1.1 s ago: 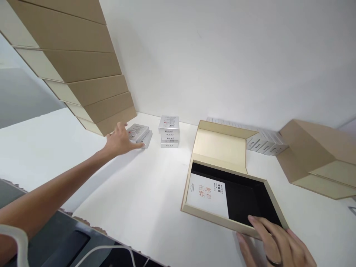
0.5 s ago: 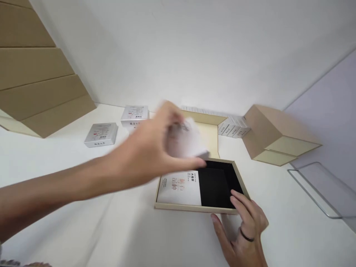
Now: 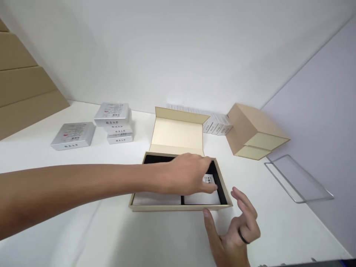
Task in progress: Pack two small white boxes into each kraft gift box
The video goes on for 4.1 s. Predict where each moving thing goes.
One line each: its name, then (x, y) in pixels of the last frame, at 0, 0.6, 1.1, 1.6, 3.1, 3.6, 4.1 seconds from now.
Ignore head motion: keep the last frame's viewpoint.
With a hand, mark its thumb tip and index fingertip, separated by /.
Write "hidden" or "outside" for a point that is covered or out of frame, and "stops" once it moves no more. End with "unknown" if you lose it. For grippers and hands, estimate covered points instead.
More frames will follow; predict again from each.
kraft gift box: (179, 172) (180, 176) (187, 177) (188, 178) hidden (170, 155) (177, 170)
small white box: (73, 136) (73, 136) (75, 134) (81, 130) (39, 143) (138, 173) (193, 189)
left hand: (219, 190)/(205, 177) (174, 150)/(165, 149) (88, 142)/(58, 129) (93, 148)/(69, 125) (69, 143)/(52, 121) (255, 184)/(238, 167) (168, 219)/(175, 185)
right hand: (208, 206)/(233, 200) (207, 207)/(232, 198) (205, 205)/(220, 200) (204, 206)/(219, 214) unknown

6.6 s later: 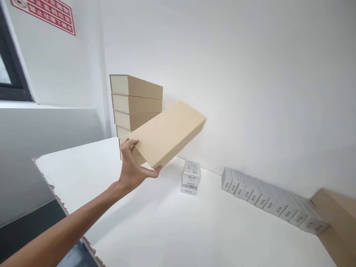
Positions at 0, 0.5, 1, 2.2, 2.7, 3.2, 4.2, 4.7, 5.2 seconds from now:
kraft gift box: (166, 135) (152, 166) (156, 163) stops
bunch of white boxes: (239, 184) (239, 184) (239, 184) (235, 177) (241, 191) (206, 243) (170, 178) stops
left hand: (159, 167)/(139, 143) (148, 181)/(139, 166) (150, 180)/(143, 164) (241, 188)/(223, 169) (243, 207)/(226, 182) (190, 266)/(188, 215) unknown

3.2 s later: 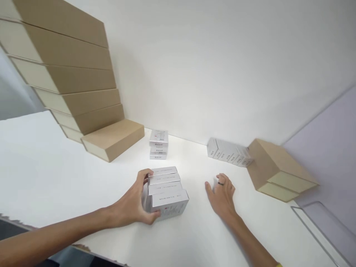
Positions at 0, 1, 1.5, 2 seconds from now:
bunch of white boxes: (166, 193) (130, 148) stops

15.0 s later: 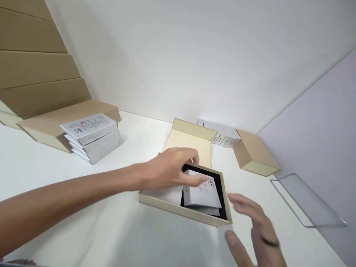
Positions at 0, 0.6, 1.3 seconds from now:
kraft gift box: (186, 185) (186, 177) (187, 176)
small white box: (202, 191) (201, 195) (200, 200)
left hand: (204, 183)/(196, 171) (164, 213)/(175, 187) (157, 219)/(179, 195)
right hand: (223, 216)/(221, 197) (200, 219)/(188, 189) (200, 223)/(191, 201)

